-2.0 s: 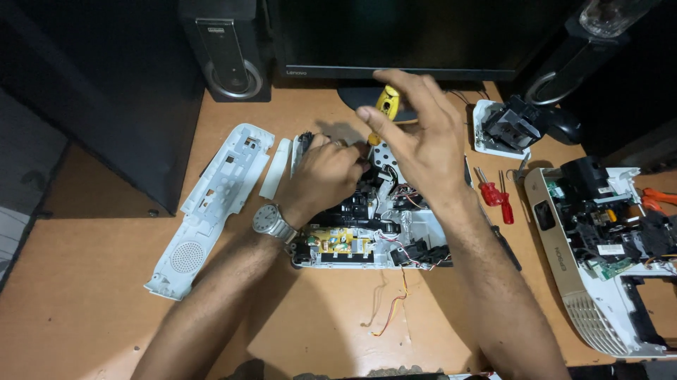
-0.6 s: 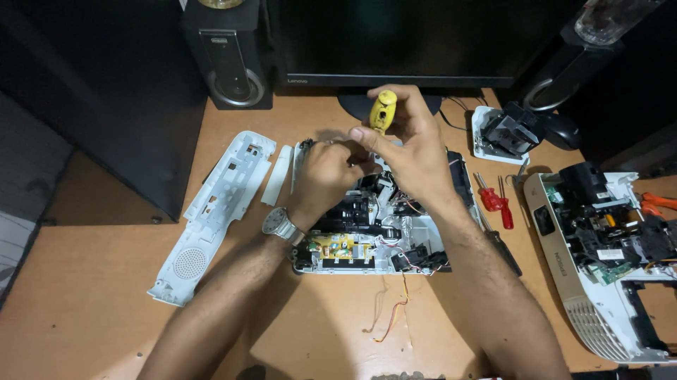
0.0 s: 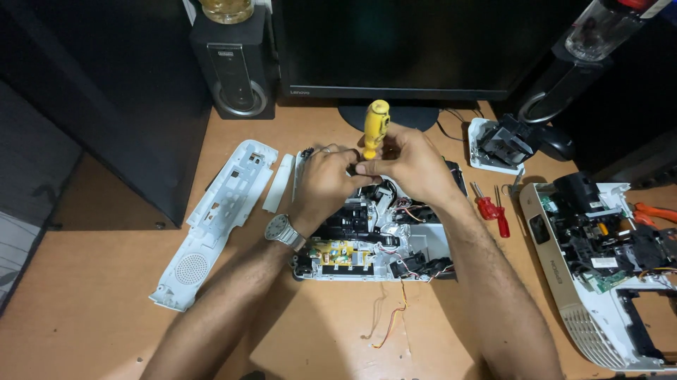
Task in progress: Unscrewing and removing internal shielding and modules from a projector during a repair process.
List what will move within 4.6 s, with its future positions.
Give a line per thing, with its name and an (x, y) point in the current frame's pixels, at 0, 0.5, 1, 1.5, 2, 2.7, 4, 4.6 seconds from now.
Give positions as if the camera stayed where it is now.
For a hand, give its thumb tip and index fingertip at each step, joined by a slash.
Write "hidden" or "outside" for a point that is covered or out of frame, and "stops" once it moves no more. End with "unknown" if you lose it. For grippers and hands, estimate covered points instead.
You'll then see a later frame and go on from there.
yellow-handled screwdriver: (373, 137) (387, 119) (419, 109) (405, 112) (366, 128) (364, 130) (345, 138) (337, 142)
left hand: (376, 175)/(361, 173) (363, 175)/(363, 170) (356, 178)/(348, 180) (347, 157)/(357, 149) (351, 165)/(350, 170) (341, 172)/(340, 181) (343, 169)/(341, 178) (343, 170)/(340, 171)
right hand: (357, 169)/(359, 148) (371, 156)/(370, 114) (392, 135)/(400, 96) (377, 130)/(446, 51) (353, 141)/(379, 79) (351, 142)/(370, 92) (306, 110)/(348, 130) (323, 113)/(339, 120)

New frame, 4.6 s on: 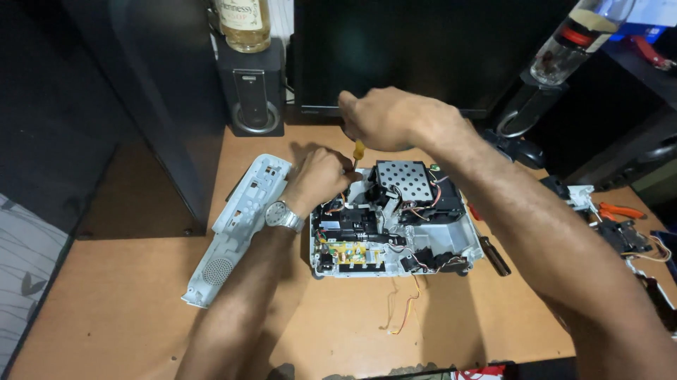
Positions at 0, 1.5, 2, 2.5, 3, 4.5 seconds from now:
yellow-handled screwdriver: (359, 149) (363, 152) (363, 138) (373, 136) (389, 133) (556, 148)
left hand: (356, 176)/(352, 178) (362, 176)/(354, 177) (353, 173)/(347, 180) (359, 180)/(357, 178) (367, 187)/(357, 186) (460, 143)/(450, 143)
right hand: (349, 125)/(358, 131) (343, 127)/(357, 121) (338, 131)/(350, 115) (371, 143)/(363, 112) (392, 136)/(384, 105) (577, 165)/(585, 171)

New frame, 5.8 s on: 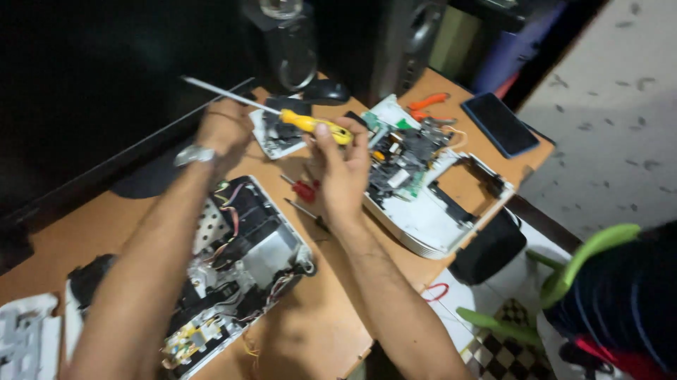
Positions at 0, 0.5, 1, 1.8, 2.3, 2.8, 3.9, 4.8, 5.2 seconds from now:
yellow-handled screwdriver: (291, 118) (280, 142) (121, 229) outside (8, 236) (8, 235) (33, 237) (22, 242) (16, 245)
left hand: (247, 124)/(250, 125) (179, 199)/(179, 193) (82, 281)/(99, 257) (89, 262)/(97, 249) (101, 258)/(105, 250) (103, 258)/(102, 260) (94, 259)/(100, 261) (91, 262)/(100, 259) (95, 252)/(104, 244)
right hand: (323, 127)/(339, 121) (311, 136)/(323, 127) (131, 207)/(124, 167) outside outside outside outside/(14, 202) outside outside

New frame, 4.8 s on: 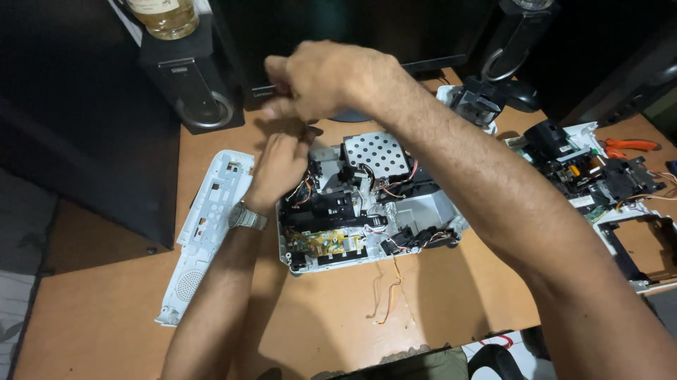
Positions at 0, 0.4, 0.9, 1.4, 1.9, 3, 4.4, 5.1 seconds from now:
yellow-handled screwdriver: (303, 104) (304, 103) (300, 101) (300, 99) (307, 103) (498, 44) (550, 108) (537, 110)
left hand: (301, 145)/(302, 147) (309, 139)/(311, 137) (306, 148)/(321, 133) (312, 136)/(310, 137) (323, 138)/(318, 137) (330, 137)/(328, 128) (449, 93)/(451, 100) (441, 91)/(447, 84)
right hand: (262, 117)/(289, 94) (272, 109)/(286, 75) (299, 115)/(288, 106) (297, 103)/(286, 80) (305, 106)/(294, 85) (559, 39)/(557, 48) (565, 131)/(557, 126) (527, 131)/(532, 118)

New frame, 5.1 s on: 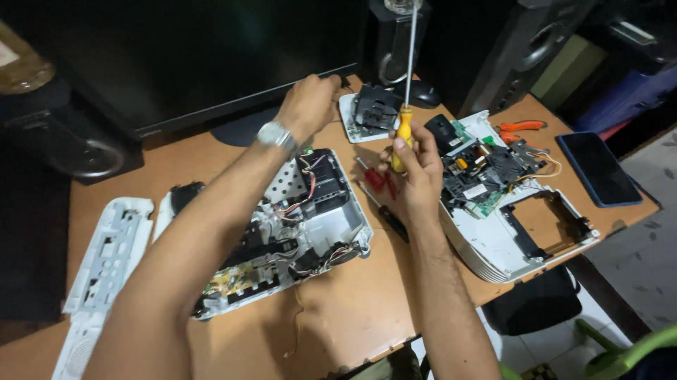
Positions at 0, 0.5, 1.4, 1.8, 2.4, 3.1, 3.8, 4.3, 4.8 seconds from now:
yellow-handled screwdriver: (405, 116) (353, 168) hidden hidden hidden hidden hidden hidden hidden
thin red and orange wire bundle: (194, 233) (194, 233) (194, 233) (194, 233) (194, 233) (194, 233) (181, 252) (185, 264) (187, 264)
left hand: (330, 105)/(335, 98) (175, 215)/(171, 208) (150, 237)/(151, 232) (134, 240)/(144, 232) (150, 242)/(155, 229) (151, 245)/(154, 230) (156, 257)/(160, 252) (170, 270)/(176, 261) (171, 272)/(174, 261)
right hand: (398, 138)/(406, 123) (356, 174)/(357, 171) (353, 194)/(348, 185) (359, 169)/(355, 160) (180, 239)/(167, 185) (199, 228)/(162, 192) (190, 275)/(190, 275) (179, 278)/(183, 275) (180, 273)/(188, 269)

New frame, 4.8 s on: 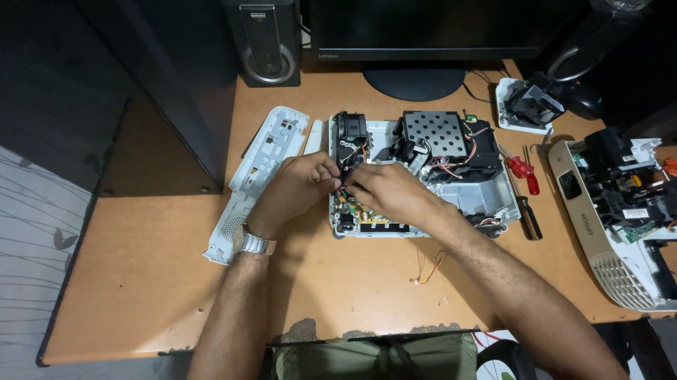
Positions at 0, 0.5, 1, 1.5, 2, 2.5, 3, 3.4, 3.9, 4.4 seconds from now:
right hand: (349, 189)/(349, 188) (344, 194)/(349, 191) (340, 200)/(348, 195) (347, 187)/(348, 190) (346, 196)/(352, 190) (347, 189)/(344, 187) (339, 193)/(350, 191) (341, 196)/(350, 191) (347, 186)/(346, 188) (341, 195)/(347, 190)

